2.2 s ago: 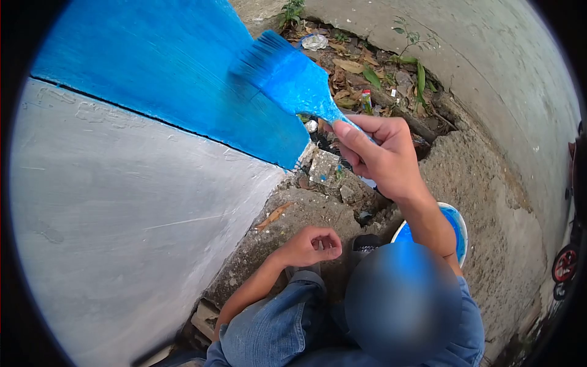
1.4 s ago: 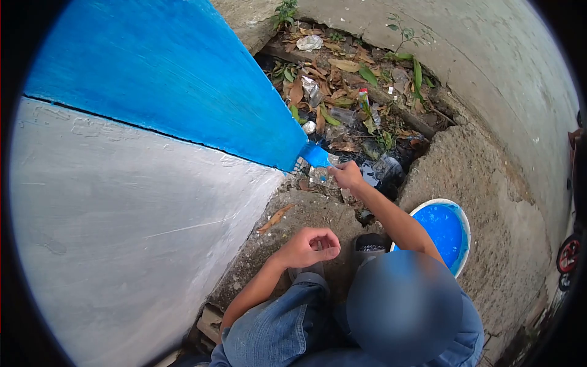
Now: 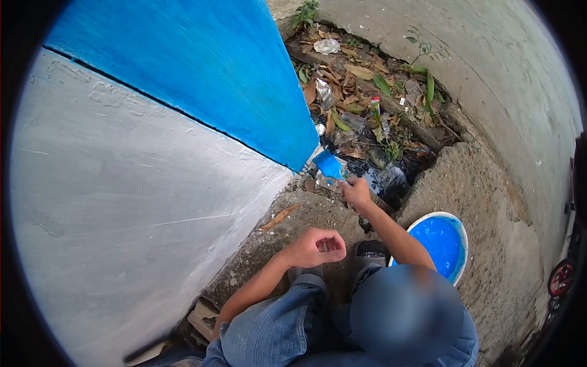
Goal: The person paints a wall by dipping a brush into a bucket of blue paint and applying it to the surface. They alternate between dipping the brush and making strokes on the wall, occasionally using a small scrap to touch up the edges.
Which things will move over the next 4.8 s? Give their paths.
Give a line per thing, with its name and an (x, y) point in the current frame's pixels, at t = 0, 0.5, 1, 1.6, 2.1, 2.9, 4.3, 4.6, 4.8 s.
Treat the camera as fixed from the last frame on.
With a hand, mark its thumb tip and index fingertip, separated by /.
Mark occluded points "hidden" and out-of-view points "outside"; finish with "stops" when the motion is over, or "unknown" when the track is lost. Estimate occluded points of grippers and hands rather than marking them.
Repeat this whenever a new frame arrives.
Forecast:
blue paintbrush: (332, 168) (322, 132) hidden (311, 79) (325, 74) (330, 49) (368, 137) (350, 156) (329, 129)
left hand: (343, 256)/(343, 250) (337, 246)/(339, 242) (323, 260)/(332, 252) (376, 320)/(394, 276) (359, 313)/(389, 264) (336, 313)/(367, 262) (399, 235)/(402, 207) (373, 329)/(402, 258) (386, 350)/(404, 282)
right hand: (339, 180)/(342, 192) (341, 153)/(344, 171) unknown

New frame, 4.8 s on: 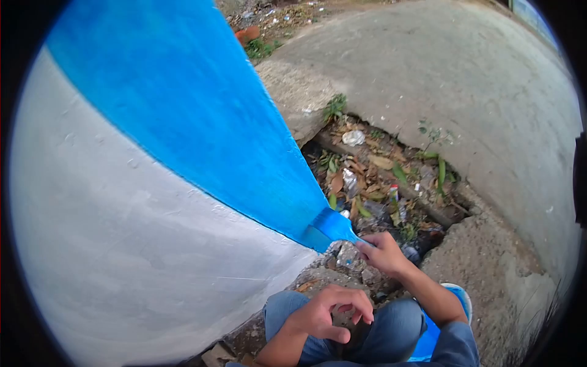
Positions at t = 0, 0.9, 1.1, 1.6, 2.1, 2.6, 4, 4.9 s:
blue paintbrush: (341, 229) (290, 154) (333, 208) (427, 296) (439, 304) (474, 296) outside (449, 362)
white bucket of blue paint: (438, 321) (438, 321) (438, 321) (438, 321) (438, 321) (438, 321) (427, 325) (432, 324)
left hand: (345, 341)/(366, 317) (342, 332)/(368, 315) (306, 331)/(357, 308) (400, 332)/(412, 321) (402, 304)/(408, 305) (373, 365)/(397, 332) (410, 288)/(402, 289) (417, 297)/(414, 295)
right hand: (359, 245)/(364, 258) (342, 212)/(333, 203) (355, 233)/(353, 240) (423, 317)/(429, 312) (433, 330)/(438, 325) (471, 320)/(478, 312) outside (432, 362)/outside

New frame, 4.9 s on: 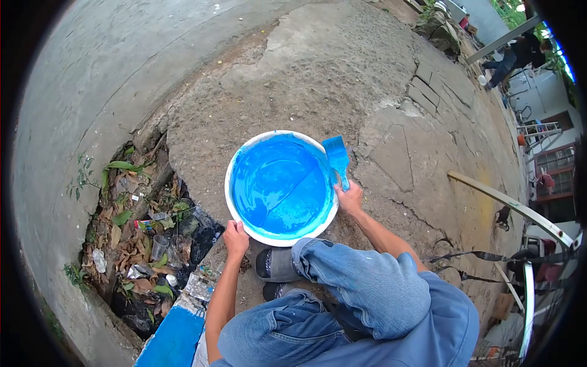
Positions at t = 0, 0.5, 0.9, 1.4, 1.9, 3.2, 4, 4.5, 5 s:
blue paintbrush: (339, 161) (352, 151) (360, 147) (360, 143) (359, 143) (329, 153) (314, 160) (325, 155) (301, 154)
white bucket of blue paint: (283, 188) (299, 172) (315, 153) (309, 143) (307, 144) (273, 190) stops
left hand: (239, 223)/(237, 226) (251, 196)/(248, 199) (263, 167)/(259, 170) (263, 158)/(260, 158) (270, 176)/(263, 156) (194, 286)/(184, 260) (182, 364)/(166, 334) outside outside/(159, 357)
right hand: (334, 186)/(342, 189) (350, 175)/(356, 178) (358, 166)/(364, 170) (356, 163)/(363, 167) (356, 165)/(363, 166) (335, 149)/(345, 146) (317, 153)/(325, 148) (331, 147)/(339, 145) (333, 146)/(334, 150)

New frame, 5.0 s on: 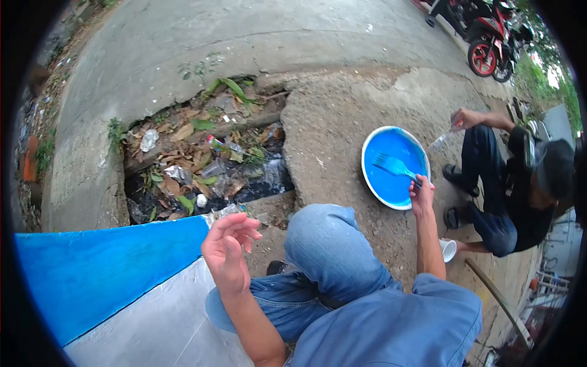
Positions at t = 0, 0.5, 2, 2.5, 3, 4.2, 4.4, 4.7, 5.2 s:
blue paintbrush: (396, 168) (243, 85) hidden hidden hidden hidden hidden (73, 284) hidden
left hand: (227, 241)/(241, 215) (187, 292)/(185, 270) (209, 257)/(209, 255) (214, 249)/(213, 250) (213, 253)/(213, 254) (218, 255)/(215, 257) (218, 261)/(215, 261) (218, 257)/(214, 258) (219, 254)/(215, 255)
right hand: (419, 175)/(417, 178) (308, 78)/(295, 93) unknown

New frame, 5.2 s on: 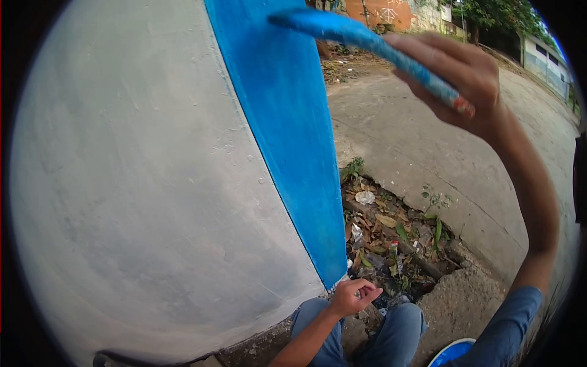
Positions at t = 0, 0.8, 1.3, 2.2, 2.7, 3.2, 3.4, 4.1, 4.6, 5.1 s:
blue paintbrush: (358, 37) (362, 241) (343, 107) (340, 238) (335, 157) (348, 224) (352, 253) (362, 156) (354, 234) (344, 237)
left hand: (378, 291)/(373, 289) (378, 298)/(373, 296) (378, 299)/(373, 298) (372, 308)/(368, 305) (373, 301)/(367, 299) (368, 304)/(363, 301) (369, 307)/(363, 303) (371, 308)/(367, 303) stops
right hand: (401, 82)/(383, 52) (397, 262)/(376, 246) (390, 141)/(370, 115) (377, 261)/(357, 244) (377, 187)/(367, 168) (383, 258)/(367, 235) (385, 278)/(367, 257) (398, 192)/(383, 165) (382, 262)/(370, 244) (374, 256)/(358, 241)

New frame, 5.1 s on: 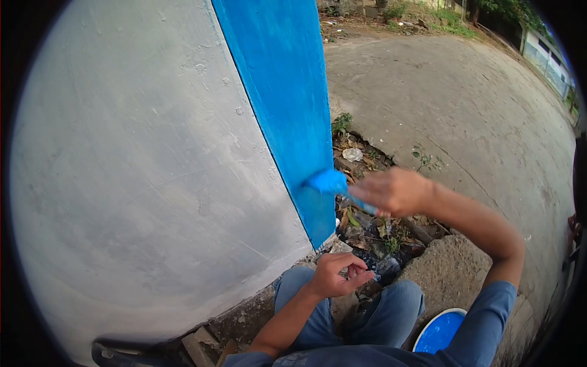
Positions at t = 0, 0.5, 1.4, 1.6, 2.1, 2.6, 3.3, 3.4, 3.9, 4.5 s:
blue paintbrush: (338, 185) (356, 29) (335, 228) (332, 194) (335, 142) (339, 240) (352, 147) (358, 130) (336, 230) (346, 195)
left hand: (370, 274)/(364, 268) (368, 273)/(361, 268) (368, 288)/(360, 280) (367, 287)/(360, 279) (364, 287)/(356, 279) (358, 301)/(351, 288) (356, 290)/(348, 281) (354, 290)/(347, 280) (344, 296)/(336, 284) (353, 279)/(345, 272)
right hand: (373, 208)/(355, 189) (394, 79)/(384, 36) (365, 247)/(348, 231) (365, 220)/(347, 201) (380, 183)/(370, 159) (362, 257)/(348, 244) (389, 187)/(377, 162) (391, 177)/(386, 151) (355, 256)/(348, 240) (375, 226)/(358, 203)

